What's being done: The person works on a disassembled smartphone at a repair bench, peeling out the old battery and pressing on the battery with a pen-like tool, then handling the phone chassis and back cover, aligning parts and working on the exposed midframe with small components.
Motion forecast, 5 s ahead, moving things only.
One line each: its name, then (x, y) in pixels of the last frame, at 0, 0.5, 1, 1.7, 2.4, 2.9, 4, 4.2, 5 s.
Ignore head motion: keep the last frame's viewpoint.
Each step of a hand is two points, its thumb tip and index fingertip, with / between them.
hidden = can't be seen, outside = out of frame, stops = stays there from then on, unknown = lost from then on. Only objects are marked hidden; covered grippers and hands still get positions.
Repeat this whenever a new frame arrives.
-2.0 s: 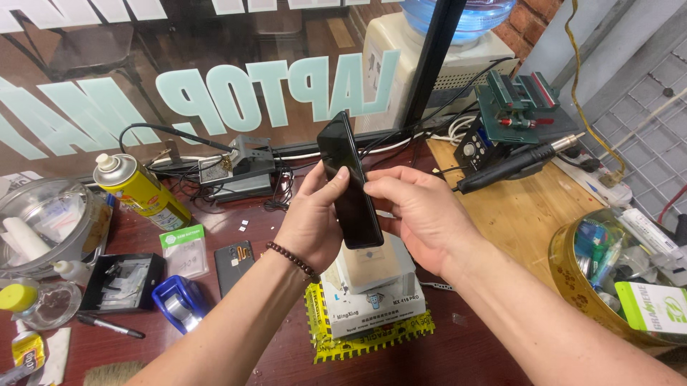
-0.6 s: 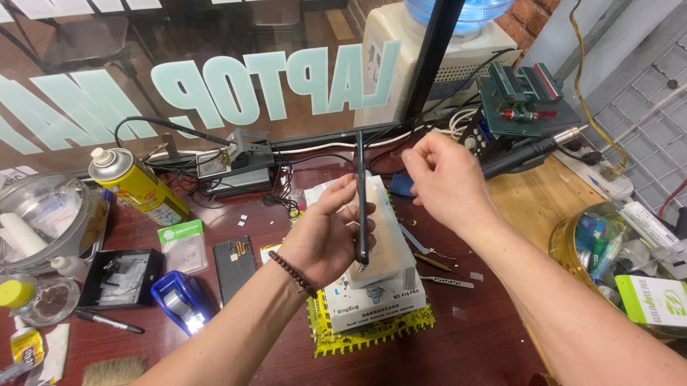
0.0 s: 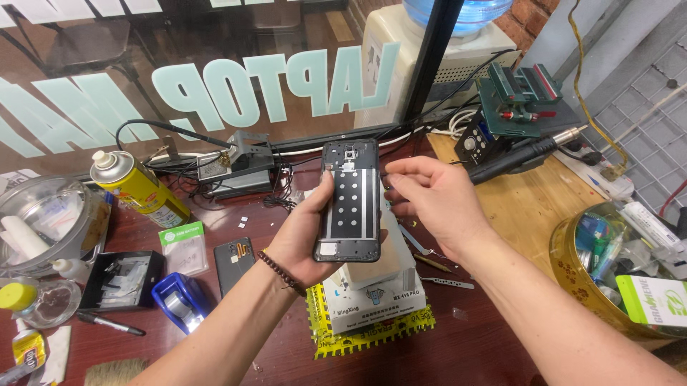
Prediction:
left hand: (326, 171)/(366, 182) (346, 188)/(365, 190) (342, 192)/(360, 195) (353, 191)/(369, 205) (356, 195)/(369, 186) (370, 194)/(357, 164) (376, 198)/(352, 158) (373, 201)/(346, 164) (377, 189)/(350, 151)
right hand: (395, 179)/(385, 170) (383, 192)/(383, 202) (388, 196)/(385, 204) (372, 191)/(375, 201) (392, 174)/(389, 161) (385, 177)/(395, 143) (386, 183)/(390, 161) (384, 188)/(387, 167) (393, 174)/(399, 153)

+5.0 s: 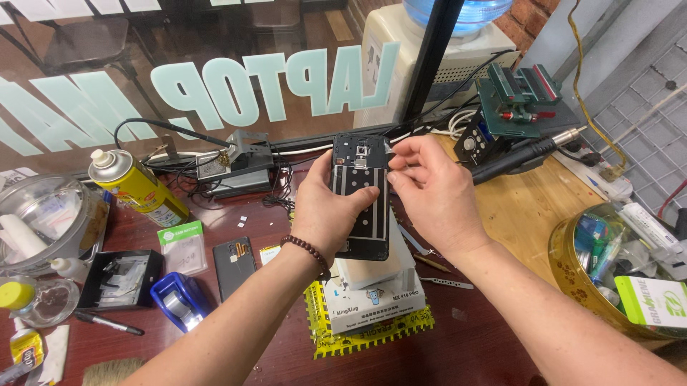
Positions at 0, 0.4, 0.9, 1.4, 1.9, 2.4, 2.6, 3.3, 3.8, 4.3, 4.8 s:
black smartphone with exposed midframe: (361, 197) (361, 196) (358, 188) (356, 195) (331, 177) (335, 181) (339, 194) (357, 226) stops
left hand: (376, 189)/(350, 151) (378, 189)/(353, 150) (374, 185)/(343, 139) (374, 183)/(349, 152) (325, 151)/(344, 166) (329, 156)/(350, 169) (332, 184)/(340, 165) (345, 223)/(330, 203) (258, 228)/(257, 225) (244, 236)/(237, 233) (245, 238)/(237, 236)
right hand: (393, 174)/(399, 153) (389, 178)/(392, 161) (393, 170)/(397, 151) (393, 173)/(388, 154) (451, 146)/(451, 150) (426, 189)/(424, 182) (432, 205)/(435, 199) (441, 219)/(430, 208) (402, 178)/(402, 168) (395, 160)/(391, 156) (394, 167)/(391, 166)

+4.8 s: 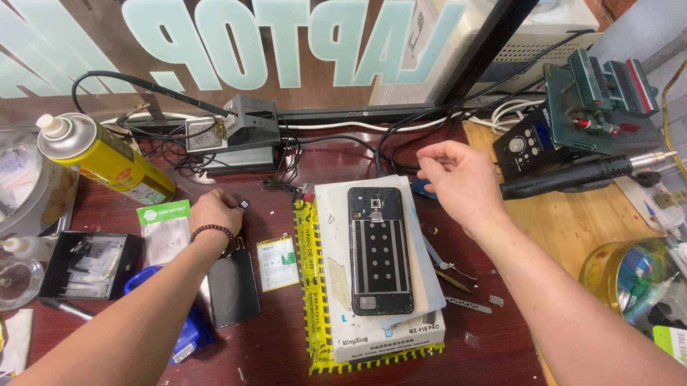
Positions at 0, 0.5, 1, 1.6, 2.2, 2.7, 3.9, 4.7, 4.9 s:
black smartphone with exposed midframe: (379, 250) (379, 250) (379, 250) (382, 245) (367, 233) (333, 229) (328, 224) stops
small SIM tray with white cards: (243, 206) (274, 182) (348, 181) (424, 199) (441, 205) (439, 189) (389, 207) (385, 211) (382, 213)
left hand: (241, 211)/(233, 208) (267, 192)/(260, 187) (338, 177)/(332, 170) (391, 204)/(355, 195) (388, 241)/(346, 205) (322, 195)/(330, 222) (316, 193)/(326, 222) stops
right hand: (423, 161)/(419, 158) (389, 138)/(383, 132) (354, 168)/(347, 167) (421, 178)/(414, 175) (433, 186)/(425, 182) (433, 167)/(421, 155) (381, 195)/(376, 181) (379, 200)/(376, 194) (380, 202)/(378, 193)

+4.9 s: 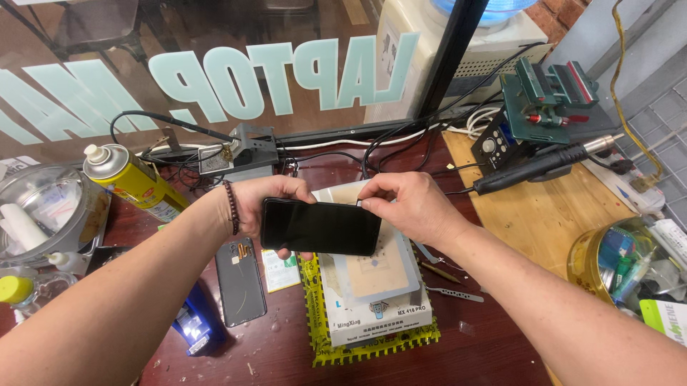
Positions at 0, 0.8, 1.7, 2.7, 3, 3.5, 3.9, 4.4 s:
black smartphone with exposed midframe: (320, 227) (332, 204) (369, 235) stops
gold precision screwdriver: (440, 272) (440, 272) (440, 272) (440, 272) (440, 272) (440, 272) (440, 272) (428, 262)
left hand: (309, 201)/(322, 225) (319, 198)/(339, 194) (356, 222)/(350, 220) (293, 246)/(291, 244) (281, 263)/(278, 262) (287, 249)/(284, 251) (313, 218)/(311, 222) (322, 222)/(320, 225)
right hand: (367, 204)/(365, 197) (394, 203)/(397, 189) (383, 227)/(393, 209) (388, 227)/(396, 210) (390, 223)/(398, 223) (411, 221)/(409, 235) (447, 223)/(445, 222) (433, 267)/(435, 255)

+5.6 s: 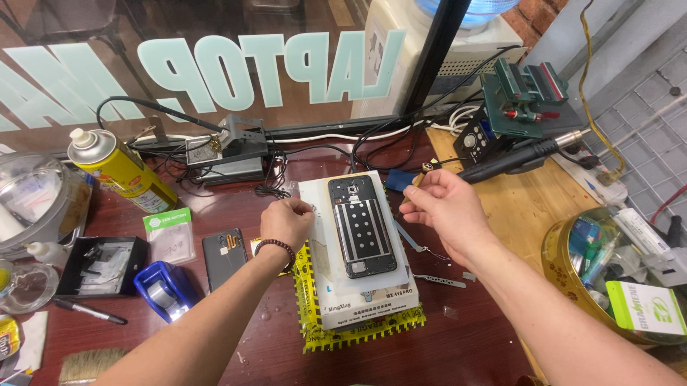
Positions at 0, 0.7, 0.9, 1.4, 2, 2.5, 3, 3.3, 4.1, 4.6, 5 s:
gold precision screwdriver: (418, 180) (411, 178) (421, 174) (390, 154) (377, 152) (375, 152) (368, 149) (349, 147) (346, 156) (342, 153) (336, 154)
left hand: (308, 214)/(308, 212) (314, 215)/(311, 216) (312, 219)/(308, 220) (317, 190)/(317, 184) (326, 186)/(327, 181) (327, 184)/(327, 180) (328, 181)/(328, 174) (313, 189)/(337, 142) (313, 195)/(341, 148) (346, 216)/(319, 181) (347, 222)/(305, 177)
right hand: (411, 189)/(415, 188) (406, 186)/(410, 186) (419, 170)/(425, 168) (395, 150)/(412, 116) (381, 149)/(394, 113) (382, 147)/(393, 111) (365, 146)/(375, 124) (347, 147)/(346, 128) (343, 162)/(346, 141) (338, 155)/(334, 143) (339, 155)/(333, 144)

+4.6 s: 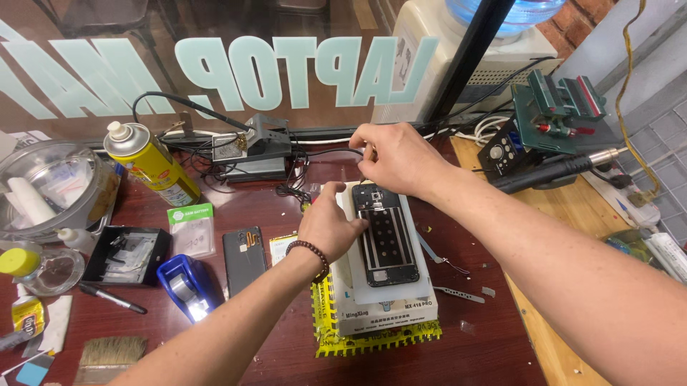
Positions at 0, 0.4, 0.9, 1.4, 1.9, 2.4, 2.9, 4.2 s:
gold precision screwdriver: (367, 159) (362, 159) (364, 156) (362, 161) (365, 163) (395, 163) (398, 162) (381, 161)
left hand: (364, 222)/(339, 184) (365, 227)/(325, 179) (366, 228)/(326, 179) (324, 215)/(326, 212) (330, 212)/(329, 212) (333, 197)/(327, 187) (338, 181)/(341, 176) (341, 202)/(372, 160)
right hand: (362, 160)/(357, 147) (363, 160)/(357, 148) (364, 164)/(362, 146) (360, 163)/(353, 141) (367, 164)/(355, 144) (392, 157)/(394, 141) (394, 154)/(396, 135) (375, 162)/(371, 147)

